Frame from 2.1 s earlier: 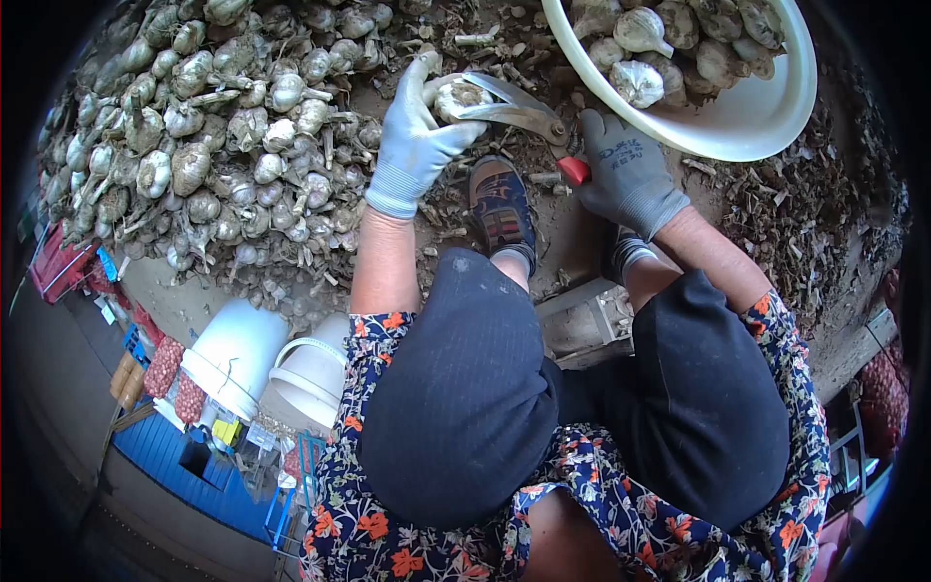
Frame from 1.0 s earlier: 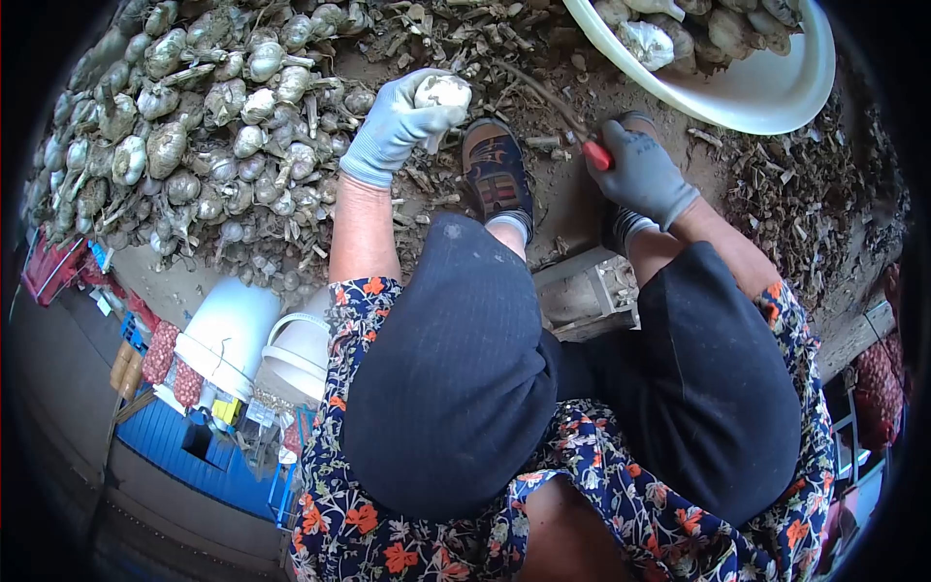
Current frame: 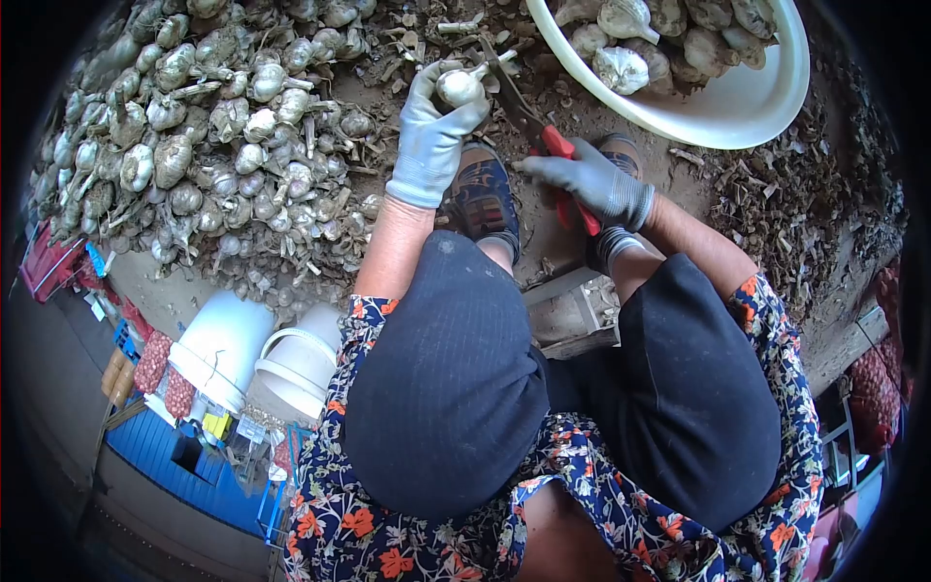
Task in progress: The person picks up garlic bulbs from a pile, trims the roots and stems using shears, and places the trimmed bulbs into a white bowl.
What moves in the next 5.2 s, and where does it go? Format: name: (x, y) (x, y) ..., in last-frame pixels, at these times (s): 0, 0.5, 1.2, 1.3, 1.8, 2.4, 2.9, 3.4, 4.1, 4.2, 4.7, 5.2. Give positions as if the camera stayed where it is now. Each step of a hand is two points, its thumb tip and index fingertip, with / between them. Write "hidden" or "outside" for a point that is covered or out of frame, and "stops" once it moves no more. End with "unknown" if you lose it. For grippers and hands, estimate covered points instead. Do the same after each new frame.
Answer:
red-handled shears: (535, 124) (576, 137) (607, 134) (594, 136) (599, 142) (537, 120) (540, 141) (541, 145) (534, 130) (540, 136) (550, 158) (546, 162)
garlic bulb: (458, 89) (624, 19) stops
garlic bulb: hidden hidden outside outside outside (420, 89) (434, 83) (422, 118) (430, 110) (435, 113) (441, 134) (438, 146)
left hand: (488, 101)/(462, 68) (426, 18)/(414, 2) (499, 27)/(480, 5) outside outside (437, 87)/(429, 78) (436, 81)/(430, 70) (423, 132)/(403, 94) (466, 141)/(427, 79) (470, 143)/(432, 80) (449, 154)/(460, 108) (449, 186)/(458, 119)
right hand: (522, 167)/(535, 185) (569, 177)/(584, 189) (586, 181)/(589, 173) (584, 189)/(583, 168) (590, 194)/(586, 162) (546, 149)/(563, 134) (547, 163)/(566, 155) (553, 174)/(570, 164) (550, 160)/(574, 129) (554, 165)/(577, 135) (565, 182)/(583, 165) (562, 191)/(580, 156)

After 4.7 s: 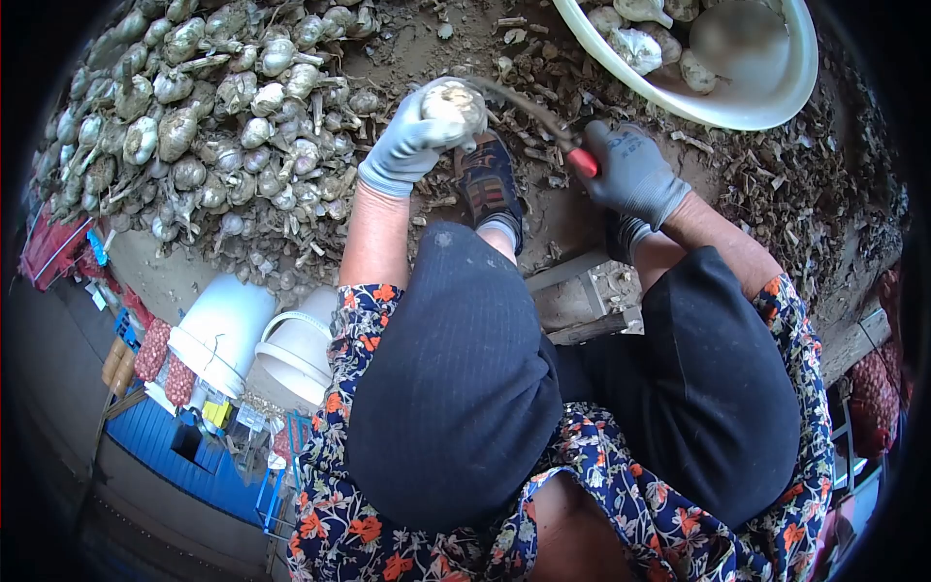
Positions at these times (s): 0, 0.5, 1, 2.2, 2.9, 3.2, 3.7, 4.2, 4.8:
red-handled shears: (563, 137) (559, 140) (558, 144) (571, 126) (572, 123) (566, 122) (549, 107) (540, 103) (576, 127)
garlic bulb: (454, 108) (451, 119) (466, 119) (692, 33) stops
garlic bulb: hidden hidden hidden hidden hidden (427, 52) (449, 75) (443, 80) (468, 94)
garlic bulb: hidden hidden hidden hidden (427, 17) (502, 29) stops
left hand: (462, 126)/(473, 83) (462, 157)/(472, 93) (486, 151)/(485, 92) (314, 39)/(297, 48) (425, 70)/(439, 45) (445, 66)/(412, 41) (459, 100)/(449, 54) (465, 111)/(440, 63) (481, 125)/(476, 85)
right hand: (577, 161)/(595, 145) (575, 169)/(593, 135) (581, 174)/(593, 151) (569, 171)/(581, 171) (572, 161)/(587, 158) (576, 154)/(589, 146) (570, 134)/(573, 96) (559, 135)/(568, 94) (585, 150)/(603, 136)

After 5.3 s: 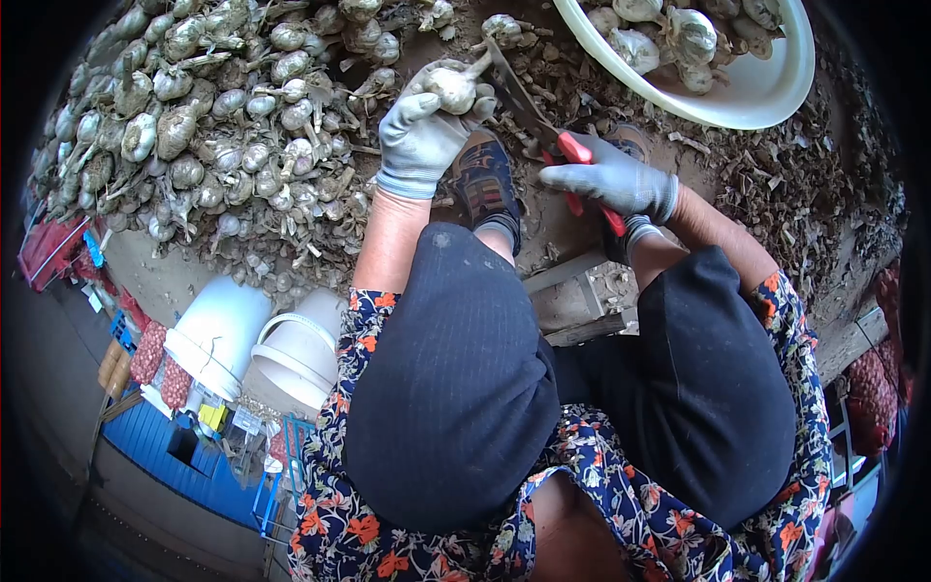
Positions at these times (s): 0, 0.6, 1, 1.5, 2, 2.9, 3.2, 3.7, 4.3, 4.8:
red-handled shears: (544, 128) (562, 144) (587, 117) (568, 114) (580, 126) (573, 124) (583, 131) (600, 106) (588, 129) (556, 108)
garlic bulb: (451, 90) outside outside outside outside outside outside (514, 34) (445, 64) (460, 79)
garlic bulb: (502, 29) (502, 29) (481, 51) (474, 71) (452, 98) (459, 79) outside outside stops
left hand: (426, 97)/(458, 66) outside (502, 72)/(478, 39) (509, 99)/(479, 50) (472, 122)/(466, 74) (460, 84)/(463, 50) outside (536, 43)/(511, 24) (446, 88)/(456, 42) (482, 106)/(459, 50)
right hand: (541, 172)/(554, 176) (567, 190)/(574, 179) (592, 150)/(609, 135) (581, 146)/(595, 115) (588, 152)/(604, 130) (560, 166)/(577, 174) (572, 166)/(584, 184) (596, 148)/(606, 133) (581, 167)/(594, 150) (571, 140)/(581, 99)

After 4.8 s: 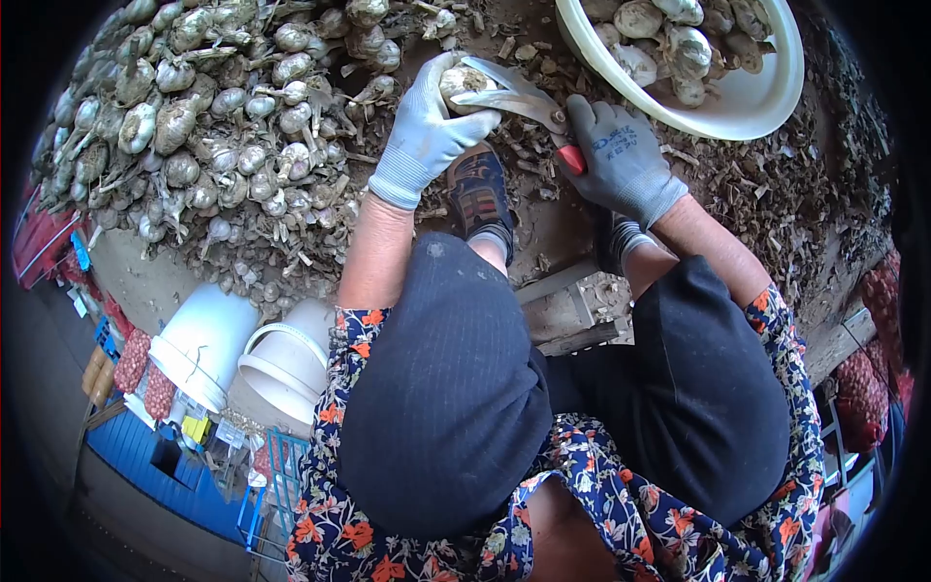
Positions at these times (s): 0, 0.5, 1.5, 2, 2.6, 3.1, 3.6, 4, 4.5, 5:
red-handled shears: (556, 119) (581, 125) (524, 108) (553, 123) (557, 138) (561, 128) (557, 159) (581, 150) (577, 142) (570, 118)
garlic bulb: hidden hidden (439, 64) (430, 95) (431, 75) (455, 103) (467, 133) (503, 111) (738, 47) (738, 47)
garlic bulb: (439, 23) (439, 23) (439, 23) (439, 23) (439, 23) (439, 23) (439, 23) (439, 23) (432, 13) (476, 76)
left hand: (486, 115)/(466, 59) (500, 115)/(492, 71) (439, 60)/(443, 65) (448, 88)/(442, 97) (454, 85)/(412, 89) (482, 128)/(470, 75) (490, 164)/(493, 126) (523, 142)/(511, 77) (452, 40)/(441, 17) (492, 101)/(472, 50)
right hand: (569, 151)/(581, 112) (584, 151)/(599, 139) (519, 139)/(546, 117) (544, 153)/(561, 148) (559, 171)/(576, 161) (579, 156)/(586, 119) (577, 185)/(580, 155) (583, 174)/(598, 156) (581, 174)/(600, 160) (581, 146)/(601, 123)

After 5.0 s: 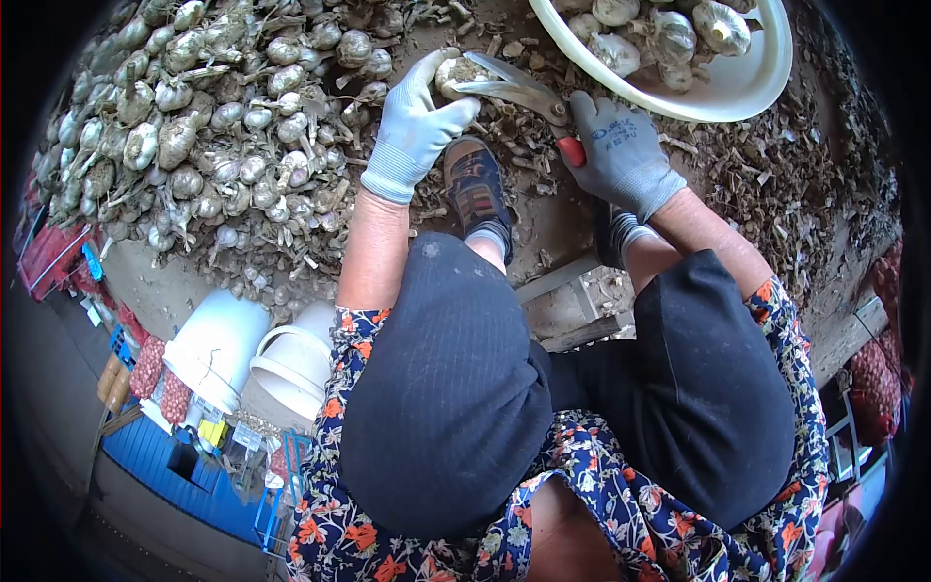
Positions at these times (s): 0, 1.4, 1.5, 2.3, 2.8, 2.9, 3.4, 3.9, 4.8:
red-handled shears: (556, 112) (538, 128) (543, 125) (533, 127) (526, 123) (530, 127) (539, 134) (539, 119) (552, 130)
garlic bulb: (458, 77) (454, 86) (457, 83) (497, 17) stops
garlic bulb: hidden hidden hidden (370, 70) (415, 103) (411, 105) (423, 107) (440, 91) (444, 112)
left hand: (474, 101)/(453, 52) (461, 87)/(464, 66) (468, 81)/(468, 61) (394, 68)/(375, 81) (425, 106)/(413, 94) (413, 126)/(395, 91) (444, 116)/(411, 98) (477, 115)/(431, 66) (480, 143)/(440, 85)
right hand: (568, 139)/(587, 115) (529, 167)/(545, 171) (528, 160)/(549, 171) (526, 167)/(543, 175) (521, 155)/(542, 167) (523, 160)/(543, 172) (549, 160)/(566, 144) (558, 149)/(567, 118) (572, 156)/(574, 117)

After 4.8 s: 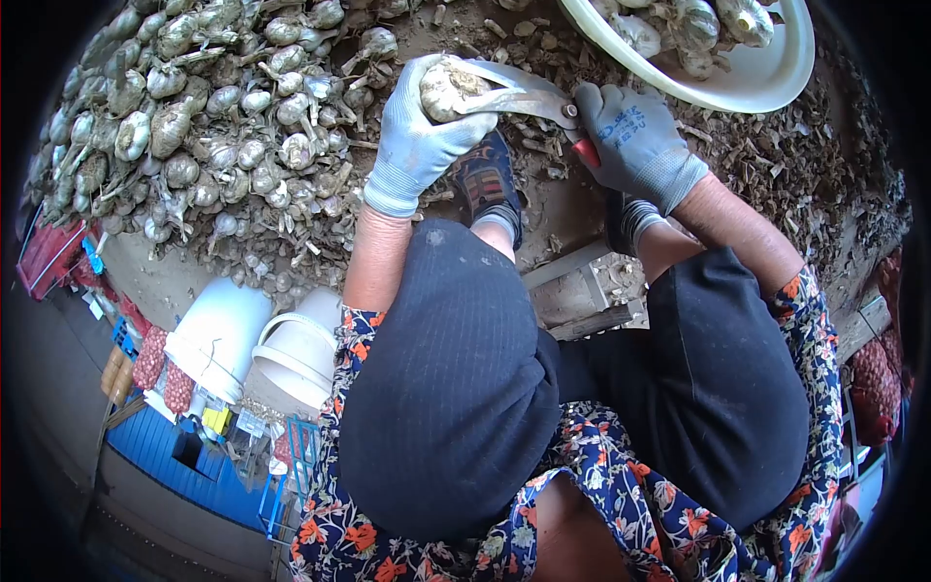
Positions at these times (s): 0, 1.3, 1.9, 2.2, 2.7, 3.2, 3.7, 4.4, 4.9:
red-handled shears: (567, 112) (594, 123) (597, 129) (599, 127) (542, 86) (517, 93) (554, 118) (552, 129) (567, 95)
garlic bulb: (452, 92) (478, 56) outside (680, 54) stops
garlic bulb: hidden hidden hidden hidden (394, 51) (427, 55) (400, 65) outside outside
left hand: (494, 124)/(451, 63) (495, 37)/(488, 18) unknown
right hand: (588, 139)/(591, 99) (598, 155)/(615, 141) (596, 165)/(611, 149) (595, 160)/(610, 146) (561, 118)/(565, 86) (522, 125)/(541, 88) (548, 158)/(565, 158) (545, 152)/(560, 174) (563, 127)/(571, 106)

